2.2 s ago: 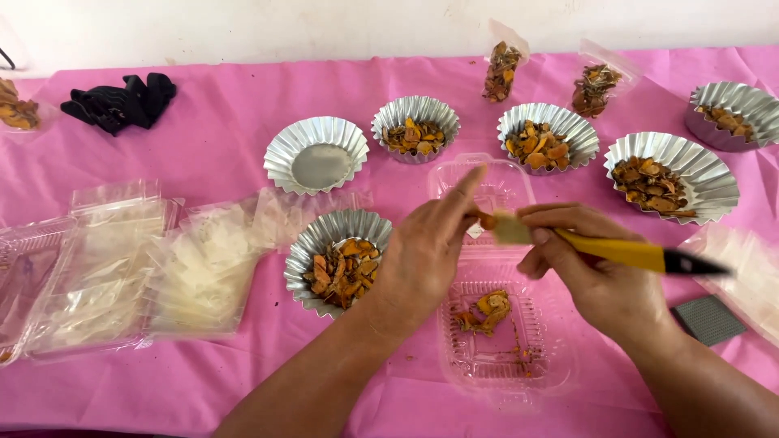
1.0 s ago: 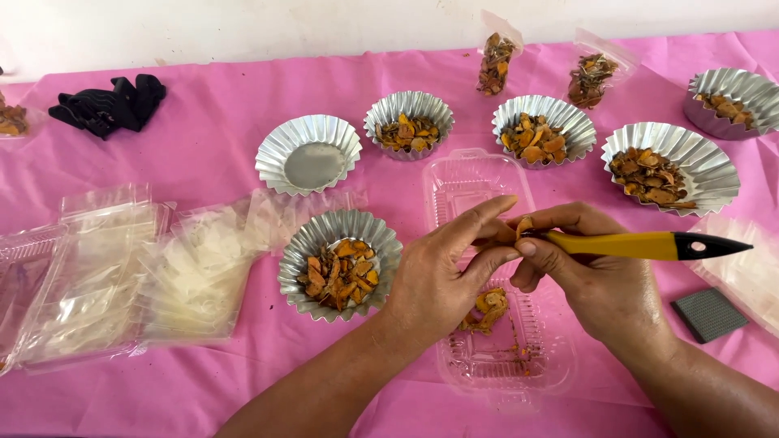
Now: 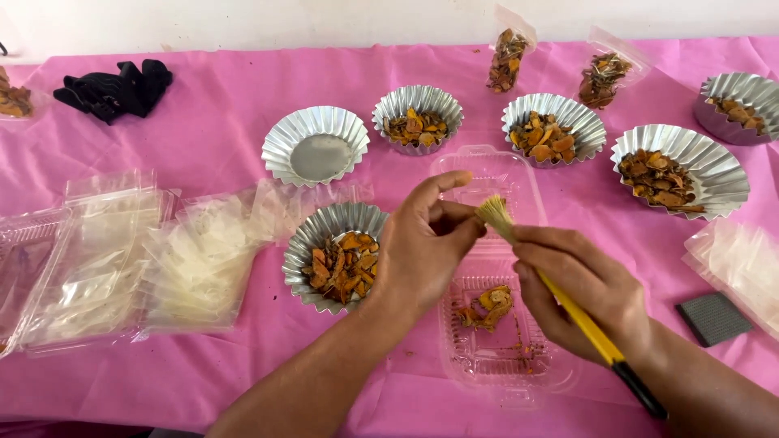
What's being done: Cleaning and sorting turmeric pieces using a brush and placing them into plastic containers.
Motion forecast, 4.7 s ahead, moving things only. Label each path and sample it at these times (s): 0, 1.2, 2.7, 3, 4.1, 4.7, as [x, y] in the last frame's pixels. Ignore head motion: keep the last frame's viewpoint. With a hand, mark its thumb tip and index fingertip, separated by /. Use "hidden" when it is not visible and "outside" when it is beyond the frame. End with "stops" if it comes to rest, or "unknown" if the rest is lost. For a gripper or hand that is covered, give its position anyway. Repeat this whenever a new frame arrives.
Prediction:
yellow-handled brush: [567, 304] [630, 240] [624, 251] [621, 249] [609, 271] [596, 287]
small dried turmeric slice: [499, 203] [533, 329] stops
oval dried turmeric slice: hidden hidden hidden hidden [515, 247] [483, 211]
left hand: [487, 223]/[472, 178] [364, 246]/[381, 253] [334, 227]/[348, 233] [337, 229]/[349, 234] [507, 260]/[517, 239] [470, 223]/[481, 223]
right hand: [525, 268]/[516, 255] [579, 205]/[578, 199] [570, 207]/[567, 207] [568, 208]/[564, 208] [529, 248]/[523, 238] [537, 253]/[537, 231]

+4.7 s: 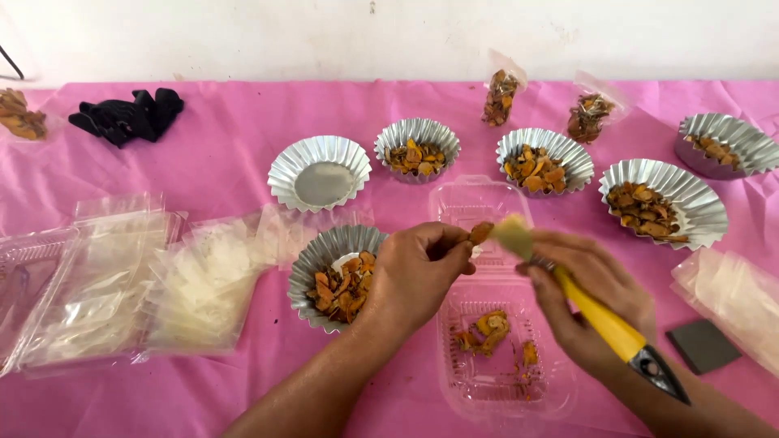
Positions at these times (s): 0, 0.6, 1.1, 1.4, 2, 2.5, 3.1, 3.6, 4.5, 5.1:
yellow-handled brush: [588, 307] [578, 335] [584, 302] [589, 315] [608, 314] [579, 308] [622, 265] [599, 278] [601, 283] [580, 285]
oval dried turmeric slice: [481, 232] [481, 247] [504, 253] [522, 259] [495, 234] [485, 231] [504, 378] stops
left hand: [468, 244]/[479, 244] [474, 250]/[483, 246] [488, 249]/[499, 242] [502, 261]/[511, 245] [484, 244]/[491, 240] [481, 244]/[490, 241] [419, 287]/[424, 299] [350, 272]/[366, 273] [342, 258]/[358, 263] [465, 244]/[472, 239]
right hand: [531, 273]/[532, 252] [539, 295]/[540, 271] [524, 275]/[518, 264] [538, 270]/[537, 259] [559, 279]/[559, 268] [545, 273]/[528, 262] [577, 228]/[575, 225] [561, 241]/[553, 237] [554, 239]/[547, 237] [523, 272]/[517, 249]

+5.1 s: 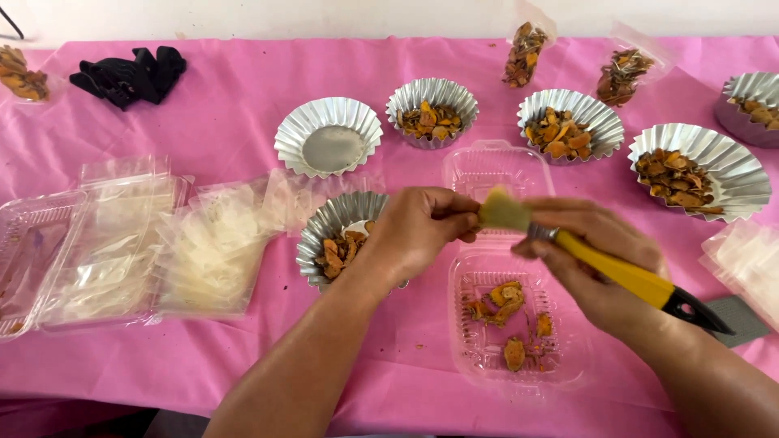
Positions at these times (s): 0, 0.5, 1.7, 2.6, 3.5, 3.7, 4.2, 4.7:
yellow-handled brush: [600, 263] [601, 291] [628, 294] [648, 256] [634, 255] [628, 257] [626, 261] [624, 270]
small dried turmeric slice: [480, 217] [482, 205] [505, 214] [507, 334] stops
left hand: [476, 218]/[484, 213] [480, 208]/[485, 198] [501, 221]/[503, 207] [493, 317]/[501, 318] [337, 226]/[349, 235] [331, 226]/[348, 229] [362, 261]/[376, 243] [371, 218]/[379, 233]
right hand: [537, 248]/[532, 224] [535, 265]/[524, 248] [574, 256]/[570, 241] [596, 218]/[595, 198] [584, 216]/[582, 208] [577, 219]/[575, 212] [575, 218]/[571, 213] [564, 233]/[557, 226]

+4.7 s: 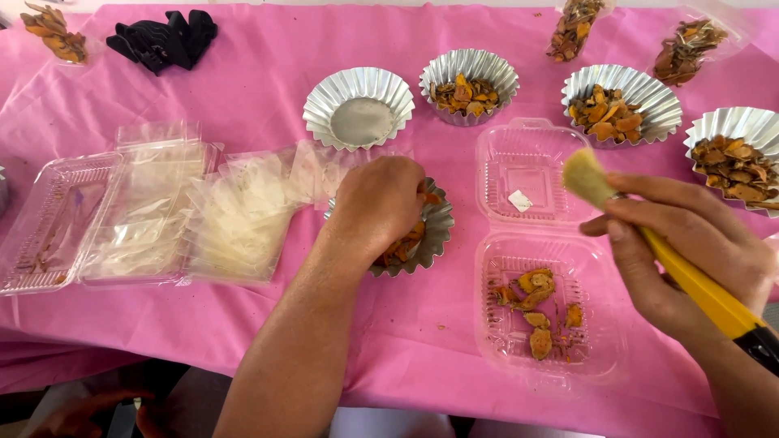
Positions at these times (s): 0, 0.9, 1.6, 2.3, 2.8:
yellow-handled brush: [676, 264] [660, 249] [604, 271] [615, 277] [668, 243]
bright orange turmeric slice: [430, 198] [547, 209] [553, 234] [519, 191] [545, 336]
left hand: [397, 195]/[405, 211] [532, 212]/[536, 212] [552, 221]/[557, 212] [513, 188]/[518, 163] [509, 273]/[525, 266]
right hand: [609, 220]/[602, 212] [580, 217]/[594, 200] [567, 244]/[573, 220] [576, 244]/[571, 226] [617, 198]/[615, 197]

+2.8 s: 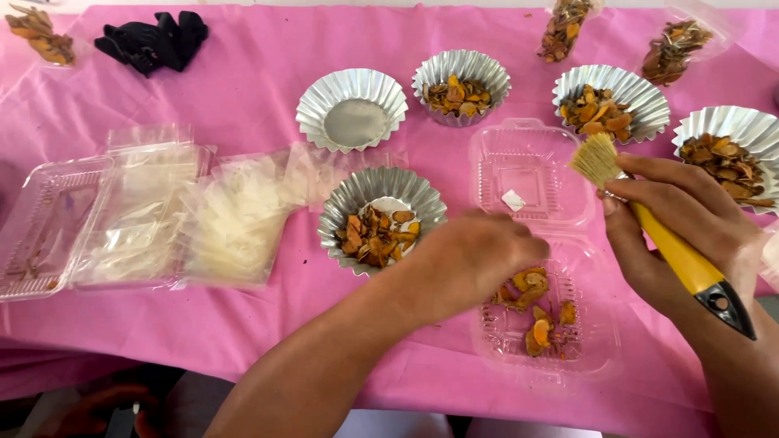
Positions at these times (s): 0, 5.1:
yellow-handled brush: [661, 237] [637, 258]
left hand: [506, 269]/[522, 262] [514, 206]/[524, 186]
right hand: [611, 194]/[609, 193] [600, 219]/[597, 194]

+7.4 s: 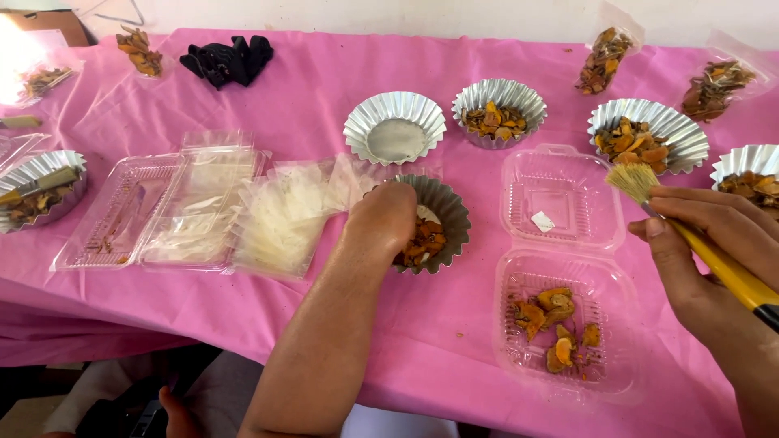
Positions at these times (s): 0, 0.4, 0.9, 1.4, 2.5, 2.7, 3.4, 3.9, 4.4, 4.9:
yellow-handled brush: [706, 253] [700, 257] [689, 270] [617, 293] [618, 288] [632, 283] [669, 279] [723, 254] [709, 253] [707, 258]
narrow dried turmeric slice: hidden hidden [430, 193] [522, 231] [571, 240] [556, 232] [552, 225] [551, 322] stops
left hand: [395, 230]/[401, 227] [397, 221]/[403, 224] [405, 204]/[431, 179] [510, 241]/[527, 198] [564, 240]/[569, 223] [550, 229]/[555, 218] [546, 222]/[556, 216] [527, 307]/[537, 312] [404, 253]/[414, 245] [377, 224]/[392, 231]
right hand: [644, 212]/[646, 211] [643, 216]/[644, 214] [621, 236]/[626, 224] [583, 268]/[569, 249] [586, 261]/[587, 245] [597, 261]/[597, 240] [614, 251]/[607, 251] [661, 208]/[651, 212] [652, 212]/[642, 216] [647, 214]/[640, 216]

